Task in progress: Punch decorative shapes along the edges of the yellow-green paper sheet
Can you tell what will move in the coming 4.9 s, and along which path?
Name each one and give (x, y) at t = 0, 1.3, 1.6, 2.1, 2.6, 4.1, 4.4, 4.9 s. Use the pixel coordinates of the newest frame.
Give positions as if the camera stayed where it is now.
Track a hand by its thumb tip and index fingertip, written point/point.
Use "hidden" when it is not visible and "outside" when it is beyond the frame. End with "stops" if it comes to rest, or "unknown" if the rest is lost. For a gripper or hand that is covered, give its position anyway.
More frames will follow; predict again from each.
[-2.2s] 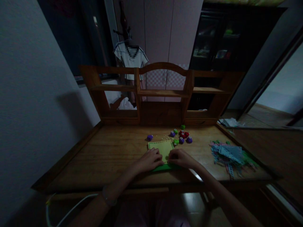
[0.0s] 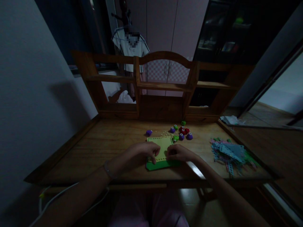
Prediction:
left hand: (155, 164)/(156, 156) (154, 163)/(155, 155) (154, 165)/(155, 155) (169, 160)/(165, 158) (168, 158)/(165, 157) (164, 169)/(171, 161) (161, 171)/(171, 160) (156, 171)/(166, 161)
right hand: (168, 159)/(169, 157) (176, 165)/(169, 157) (181, 162)/(176, 151) (175, 159)/(174, 157) (175, 157)/(174, 157) (179, 167)/(172, 158) (178, 166)/(171, 159) (182, 166)/(175, 160)

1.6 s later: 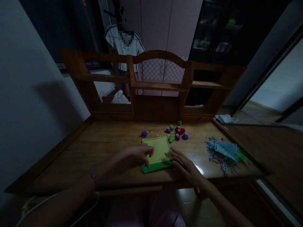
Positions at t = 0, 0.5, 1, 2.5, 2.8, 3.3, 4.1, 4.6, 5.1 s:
left hand: (149, 167)/(151, 157) (165, 162)/(161, 160) (164, 160)/(161, 159) (160, 172)/(167, 162) (157, 173)/(166, 162) (151, 174)/(161, 163) (140, 176)/(149, 164) (151, 167)/(159, 159) (142, 176)/(152, 165)
right hand: (177, 163)/(172, 152) (170, 161)/(170, 159) (171, 158)/(170, 158) (175, 168)/(168, 160) (174, 167)/(166, 161) (178, 167)/(171, 161) (177, 168)/(171, 164) (175, 169)/(169, 158) (166, 175)/(158, 162)

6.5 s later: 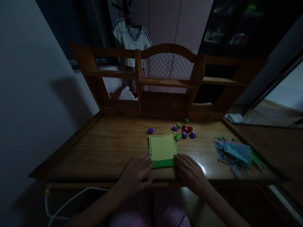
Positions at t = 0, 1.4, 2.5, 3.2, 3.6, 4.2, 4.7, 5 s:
left hand: (151, 176)/(156, 163) (166, 185)/(170, 164) (142, 181)/(153, 166) (139, 182)/(151, 165) (139, 182)/(151, 165) (169, 185)/(174, 166) (151, 182)/(156, 165) (147, 184)/(152, 168)
right hand: (181, 170)/(173, 160) (177, 176)/(168, 163) (189, 173)/(182, 161) (170, 175)/(163, 162) (177, 173)/(170, 163) (180, 172)/(173, 164) (183, 170)/(177, 161) (184, 169)/(178, 162)

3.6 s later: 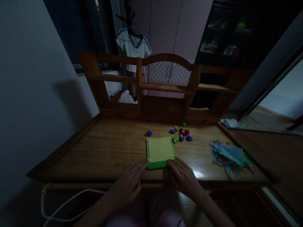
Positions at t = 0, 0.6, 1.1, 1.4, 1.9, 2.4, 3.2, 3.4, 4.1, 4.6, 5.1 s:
left hand: (137, 181)/(149, 165) (166, 184)/(171, 165) (148, 181)/(154, 165) (145, 184)/(150, 167) (152, 152)/(154, 148) (150, 159)/(154, 150) (150, 160)/(154, 150) (150, 160)/(154, 150) (150, 160)/(154, 150) (150, 160)/(153, 151) (151, 160)/(153, 152)
right hand: (174, 173)/(167, 163) (177, 172)/(170, 164) (180, 170)/(174, 162) (181, 169)/(175, 162) (157, 159)/(155, 154) (152, 163)/(151, 159) (151, 164)/(150, 163) (153, 165)/(151, 160) (151, 162)/(151, 161) stops

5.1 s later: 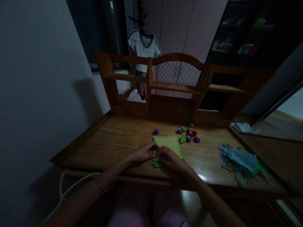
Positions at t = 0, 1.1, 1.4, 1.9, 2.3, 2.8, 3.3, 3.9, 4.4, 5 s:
narrow yellow-green punched paper strip: hidden hidden hidden hidden (165, 157) (166, 157) (170, 158) (173, 158) (172, 157) (170, 160)
left hand: (157, 158)/(160, 150) (158, 158)/(160, 150) (158, 158)/(160, 150) (159, 159)/(160, 151) (159, 159)/(163, 153) (159, 170)/(166, 160) (165, 174)/(169, 160) (169, 175)/(171, 159) (172, 172)/(176, 158) (170, 166)/(174, 158)
right hand: (158, 160)/(157, 159) (161, 162)/(161, 161) (165, 166)/(162, 162) (164, 161)/(164, 160) (171, 166)/(167, 159) (168, 160)/(167, 158) (174, 165)/(172, 161) (176, 164)/(175, 164) (177, 160)/(176, 160) (178, 160)/(176, 157)

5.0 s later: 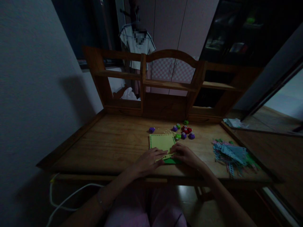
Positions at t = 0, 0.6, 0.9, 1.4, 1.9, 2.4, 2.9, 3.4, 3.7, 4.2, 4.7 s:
yellow-green paper sheet with punched edges: (162, 145) (163, 145) (163, 145) (163, 145) (164, 145) (168, 156) (178, 173) (176, 173) (177, 174) (177, 179) (184, 178)
narrow yellow-green punched paper strip: (166, 157) (173, 157) (172, 158) (205, 152) (235, 146) (225, 148) stops
left hand: (166, 163)/(170, 155) (169, 163)/(174, 156) (169, 163)/(174, 156) (169, 156)/(173, 154) (172, 157)/(172, 155) (155, 151)/(156, 149) (151, 157)/(154, 155) (153, 161)/(155, 161) (154, 162)/(155, 162) (153, 164)/(156, 163) (145, 156)/(143, 159)
right hand: (174, 157)/(172, 154) (179, 161)/(176, 155) (177, 157)/(177, 157) (203, 155)/(201, 156) (240, 150)/(244, 149) (189, 154)/(183, 146) (181, 160)/(180, 161) (179, 159)/(180, 163) (180, 160)/(180, 162) (182, 161)/(180, 163) (186, 162)/(186, 163)

